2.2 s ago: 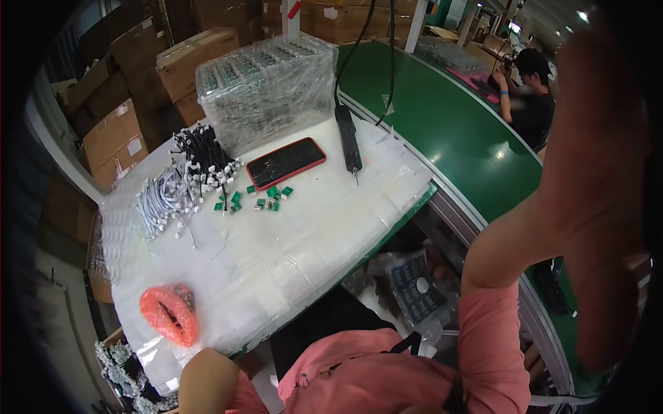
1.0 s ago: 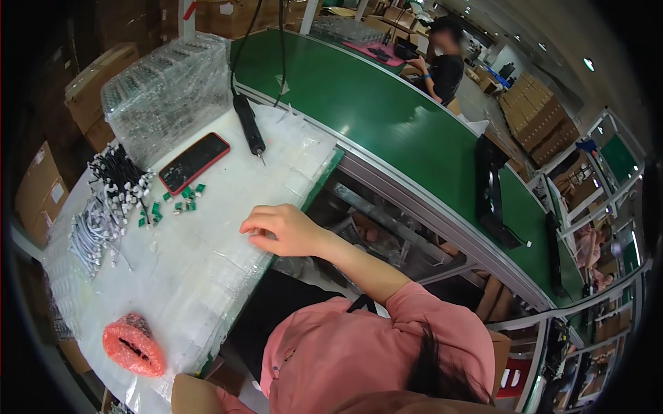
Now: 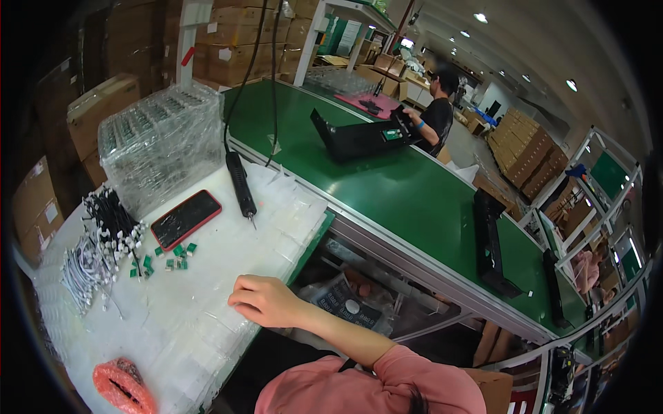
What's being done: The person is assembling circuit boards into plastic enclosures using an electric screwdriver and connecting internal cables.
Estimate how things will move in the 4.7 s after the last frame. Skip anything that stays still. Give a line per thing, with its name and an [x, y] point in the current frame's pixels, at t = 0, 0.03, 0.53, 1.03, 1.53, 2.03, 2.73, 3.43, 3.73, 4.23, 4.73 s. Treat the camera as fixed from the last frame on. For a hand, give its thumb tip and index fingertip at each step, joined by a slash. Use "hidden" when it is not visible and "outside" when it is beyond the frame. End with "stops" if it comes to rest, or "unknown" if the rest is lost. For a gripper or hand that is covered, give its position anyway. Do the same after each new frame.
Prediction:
black plastic enclosure with circuit board: [365, 140] [365, 140] [365, 140] [361, 160] [389, 165] [227, 348] [193, 316] stops
black electric screwdriver: [240, 184] [240, 184] [240, 184] [240, 184] [240, 184] [240, 184] [243, 177] [252, 127] [218, 203] [221, 222] [220, 245]
tiny screw: hidden hidden hidden hidden hidden hidden hidden hidden [151, 337] [189, 317] [180, 336]
right hand: [240, 303]/[237, 299] [240, 303]/[237, 299] [259, 290]/[250, 282] [385, 148]/[402, 147] [410, 166]/[407, 164] [293, 237]/[286, 230] [234, 160]/[242, 153] [250, 109]/[239, 110] [224, 165]/[172, 158] [266, 163]/[205, 125] [262, 198]/[206, 158]

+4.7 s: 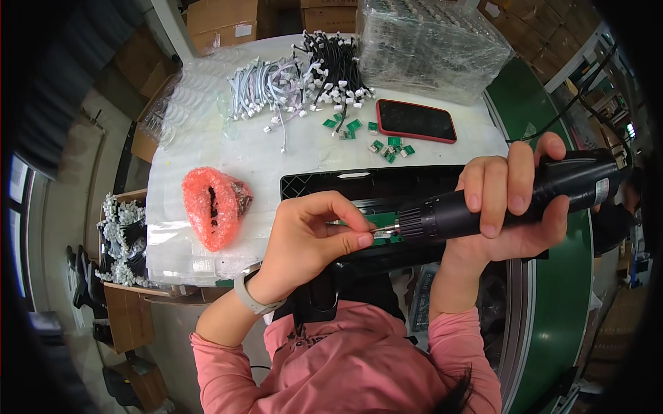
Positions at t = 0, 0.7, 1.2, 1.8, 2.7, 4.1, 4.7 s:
black electric screwdriver: [502, 202] [518, 230] [507, 242] [499, 245] [484, 198] [400, 149] [400, 145]
small green circuit board: [329, 123] [331, 125] [312, 142] [309, 152] [353, 206] hidden hidden
left hand: [370, 237]/[361, 227] [324, 124]/[334, 117] [309, 151]/[312, 140] [304, 155]/[306, 148] [348, 194]/[354, 192] [350, 198]/[376, 178] [364, 198]/[393, 172]
right hand: [575, 212]/[560, 129] [566, 223]/[554, 171] [551, 240]/[542, 194] [544, 238]/[533, 190] [479, 196]/[468, 100] [348, 172]/[354, 135] [343, 183]/[343, 140]

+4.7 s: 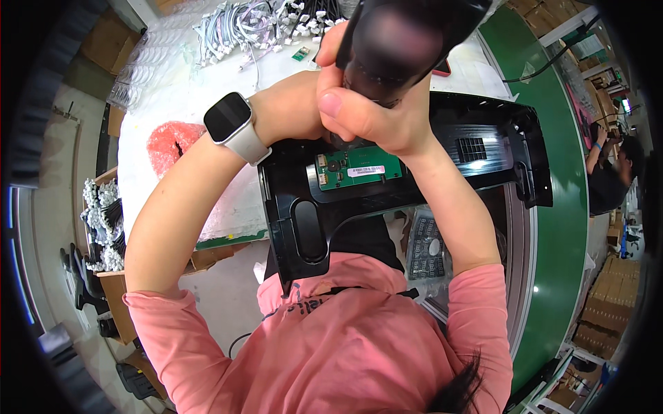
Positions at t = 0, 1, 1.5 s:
black electric screwdriver: [394, 47] [477, 70] [479, 68]
left hand: [351, 130]/[383, 98] [260, 56]/[245, 66] [237, 78]/[233, 84]
right hand: [324, 101]/[321, 52] [479, 55]/[486, 53] outside

